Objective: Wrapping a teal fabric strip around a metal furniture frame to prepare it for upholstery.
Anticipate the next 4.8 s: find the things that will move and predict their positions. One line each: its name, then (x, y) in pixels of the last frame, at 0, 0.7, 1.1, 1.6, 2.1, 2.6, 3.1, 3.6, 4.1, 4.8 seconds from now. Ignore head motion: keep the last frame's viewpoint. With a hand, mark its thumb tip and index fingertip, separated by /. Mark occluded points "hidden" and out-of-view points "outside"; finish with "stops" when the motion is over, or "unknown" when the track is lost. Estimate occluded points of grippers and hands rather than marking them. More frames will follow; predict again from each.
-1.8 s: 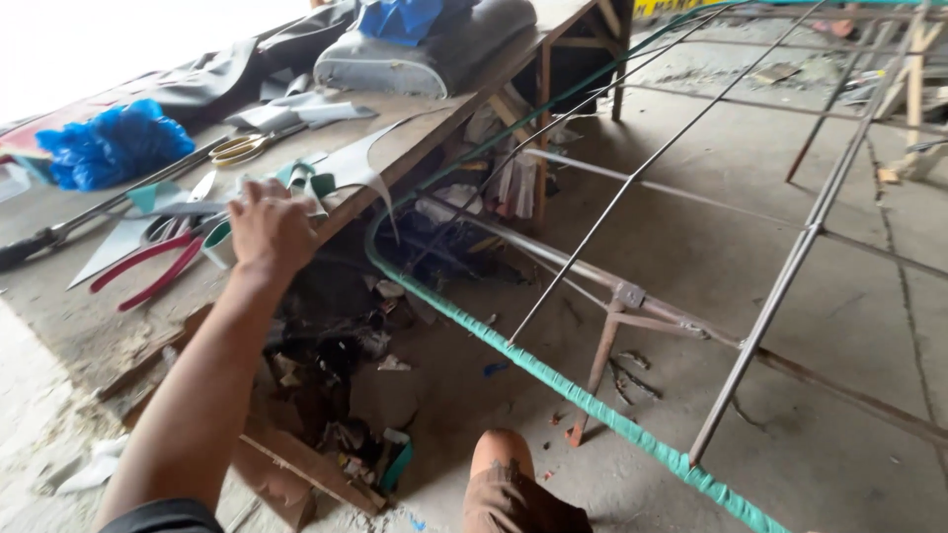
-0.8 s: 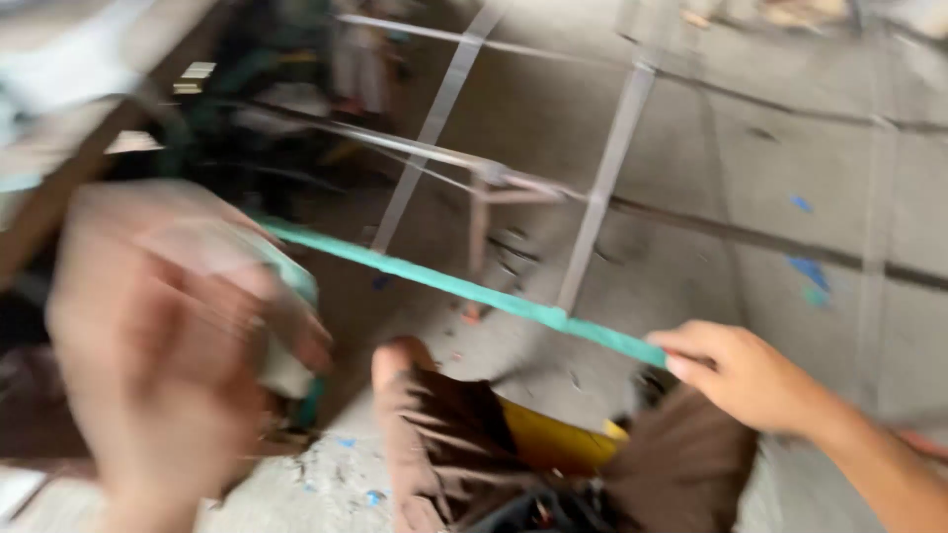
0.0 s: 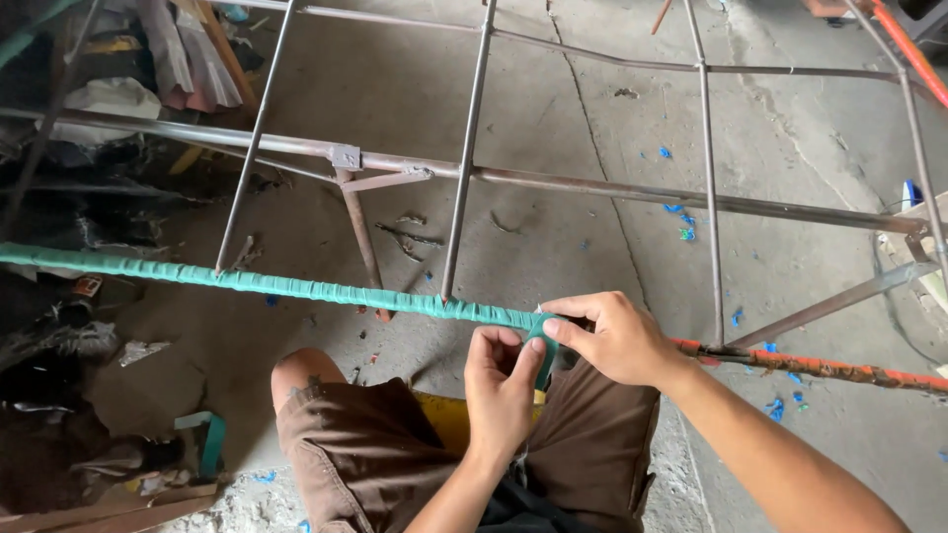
long teal fabric strip: (544, 352) (547, 290) (548, 341) (555, 317) (550, 402) (582, 267) (566, 420) (566, 395) (549, 391) (571, 384)
left hand: (536, 345)/(519, 350) (538, 251)/(533, 262) (528, 350)/(529, 349) (556, 328)/(563, 337) (557, 446)/(546, 502) (573, 255)/(548, 268) (557, 343)/(561, 371) (547, 356)/(570, 375) (552, 363)/(555, 408) (570, 384)/(571, 435)
right hand: (547, 326)/(541, 311) (548, 329)/(543, 313) (564, 327)/(541, 317) (581, 334)/(584, 346) (572, 337)/(547, 310) (574, 317)/(562, 304) (572, 522)/(588, 523) (585, 355)/(581, 315) (578, 347)/(562, 325) (584, 336)/(567, 324)

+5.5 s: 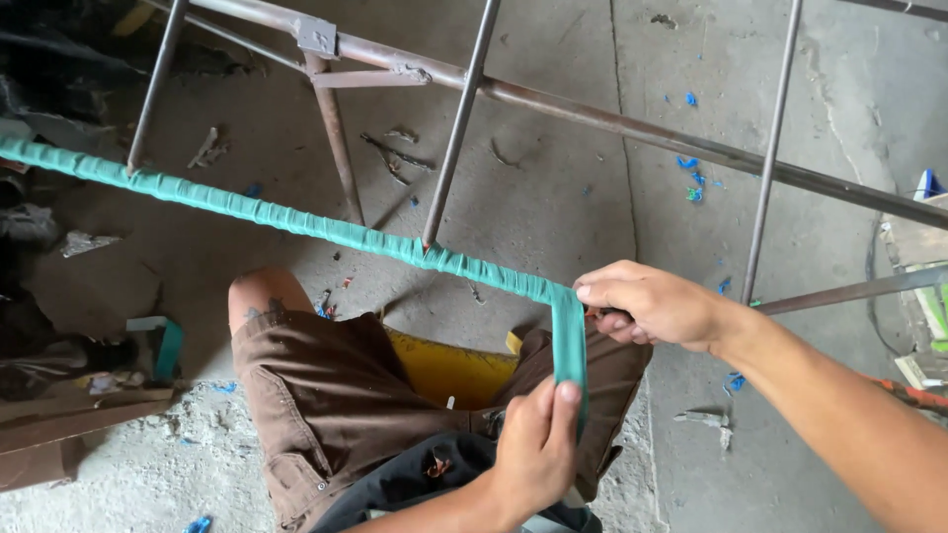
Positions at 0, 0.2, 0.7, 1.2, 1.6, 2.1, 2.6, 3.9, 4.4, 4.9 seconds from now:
long teal fabric strip: (570, 355) (533, 344) (610, 264) (572, 353) (554, 359) (614, 252) (585, 404) (617, 262) (629, 300) (632, 304)
left hand: (571, 379)/(564, 417) (552, 308)/(545, 321) (526, 240)/(520, 254) (575, 341)/(571, 379) (542, 371)/(532, 411) (615, 242)/(601, 225) (578, 320)/(581, 356) (638, 250)/(625, 221) (498, 326)/(478, 323) (492, 354)/(459, 359)
right hand: (576, 297)/(592, 322) (579, 294)/(587, 320) (574, 285)/(567, 283) (626, 468)/(590, 433) (592, 309)/(590, 303) (580, 267)/(618, 329) (607, 456)/(598, 421) (585, 305)/(616, 318) (586, 306)/(592, 282) (588, 312)/(592, 294)

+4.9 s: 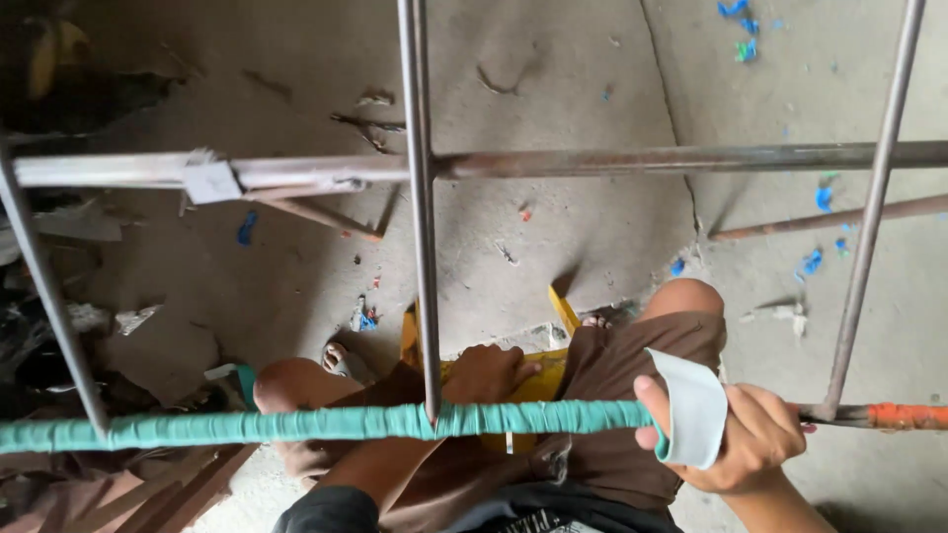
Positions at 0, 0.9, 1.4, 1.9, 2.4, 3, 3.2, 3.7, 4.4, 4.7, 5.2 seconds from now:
long teal fabric strip: (690, 410) (715, 417) (704, 427) (702, 407) (698, 443) (630, 407) (667, 297) (698, 346) (670, 296) (537, 369) (539, 429)
metal furniture frame: (422, 166) (422, 166) (422, 166) (422, 166) (422, 166) (422, 166) (422, 166) (422, 166) (410, 43) (249, 87) (267, 213)
yellow plastic chair: (511, 400) (524, 455) (507, 453) (497, 452) stops
left hand: (541, 371)/(510, 375) (337, 465)/(362, 446) unknown
right hand: (640, 434)/(640, 388) (661, 436)/(659, 393) (664, 460)/(655, 414) (658, 424)/(652, 386) (680, 453)/(692, 439) (698, 457)/(698, 420) (707, 435)/(710, 414) (699, 359)/(697, 333) (670, 316)/(687, 324) (551, 397)/(568, 393) (547, 454)/(564, 446)

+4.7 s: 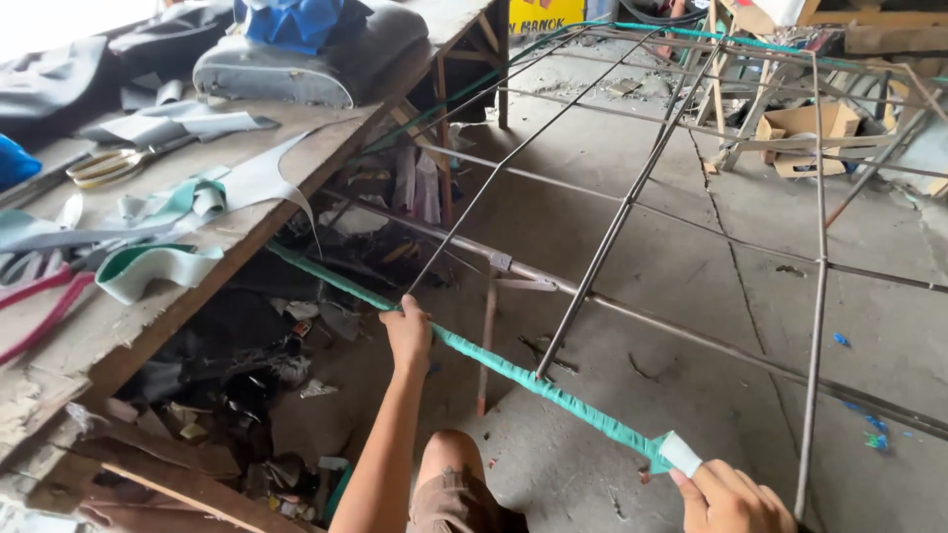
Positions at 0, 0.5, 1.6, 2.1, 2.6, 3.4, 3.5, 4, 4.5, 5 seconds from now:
long teal fabric strip: (677, 453) (681, 460) (702, 446) (697, 473) (686, 514) (688, 494) (693, 497) outside (733, 448) (716, 493)
metal furniture frame: (610, 237) (605, 263) (584, 293) stops
left hand: (408, 299)/(399, 314) (621, 429)/(608, 409) (687, 455)/(692, 470) (664, 456)/(681, 477) (676, 528)/outside (696, 493)/(698, 498) (707, 509)/outside outside (745, 427)/(734, 423) (700, 472)/(719, 508)
right hand: (685, 481)/(698, 491) (683, 483)/(696, 494) (714, 490)/(694, 438) (726, 511)/(726, 514) (721, 510)/(735, 485) (738, 497)/(706, 470) (733, 497)/(704, 464) (727, 492)/(719, 479) (721, 468)/(740, 499) (746, 510)/(726, 492)

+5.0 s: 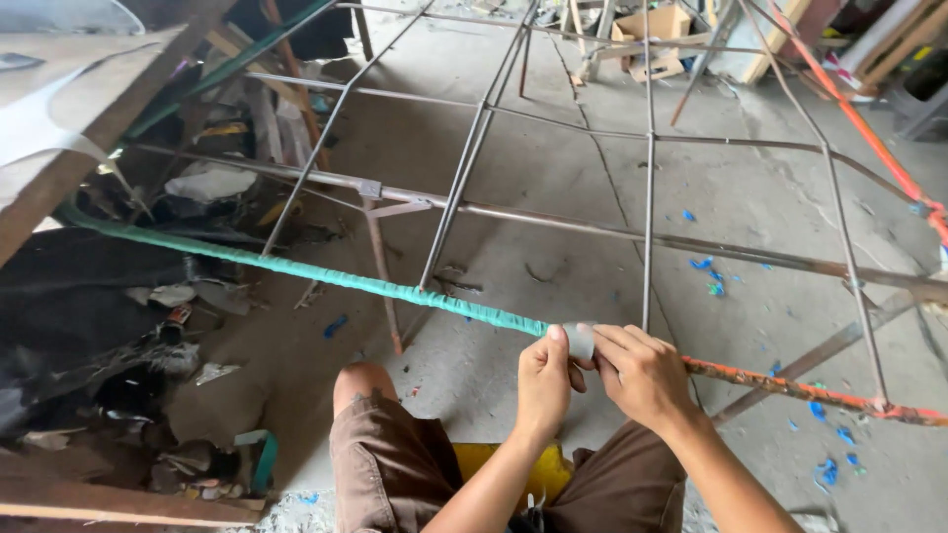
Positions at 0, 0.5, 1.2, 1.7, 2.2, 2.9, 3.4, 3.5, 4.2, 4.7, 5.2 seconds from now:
long teal fabric strip: (578, 342) (574, 345) (575, 355) (583, 361) (585, 372) (603, 308) (591, 340) (593, 344) (593, 344) (596, 336) (593, 332)
left hand: (562, 327)/(581, 353) (550, 334)/(567, 364) (570, 362)/(586, 364) (584, 369)/(594, 399) (586, 398)/(592, 424) (606, 321)/(597, 305) (588, 346)/(588, 375) (590, 352)/(588, 383) (602, 355)/(602, 364) (608, 328)/(597, 345) (577, 323)/(598, 325)
right hand: (603, 349)/(587, 340) (617, 343)/(624, 325) (610, 313)/(603, 321) (600, 338)/(585, 323) (600, 339)/(586, 328) (599, 328)/(617, 355) (608, 348)/(592, 325) (612, 347)/(591, 322) (612, 343)/(605, 330) (604, 324)/(619, 335) (615, 327)/(625, 344)

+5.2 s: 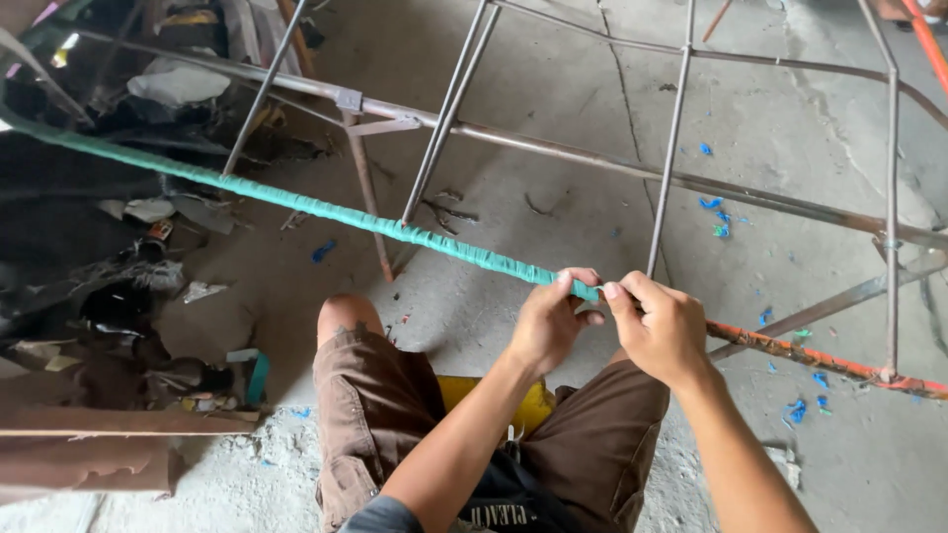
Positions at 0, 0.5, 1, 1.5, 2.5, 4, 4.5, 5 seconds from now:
short teal fabric strip: hidden outside outside outside (553, 341) (605, 266) (598, 308) (593, 305)
left hand: (570, 279)/(593, 281) (567, 266)/(597, 261) (541, 277)/(547, 264) outside (563, 342)/(567, 352) (613, 244)/(613, 242) (569, 318)/(566, 304) (568, 287)/(600, 317)
right hand: (612, 286)/(619, 304) (613, 287)/(602, 288) (609, 287)/(601, 290) (619, 287)/(604, 285) (621, 298)/(605, 283) (601, 311)/(616, 295) (608, 314)/(618, 312) (617, 319)/(617, 310)

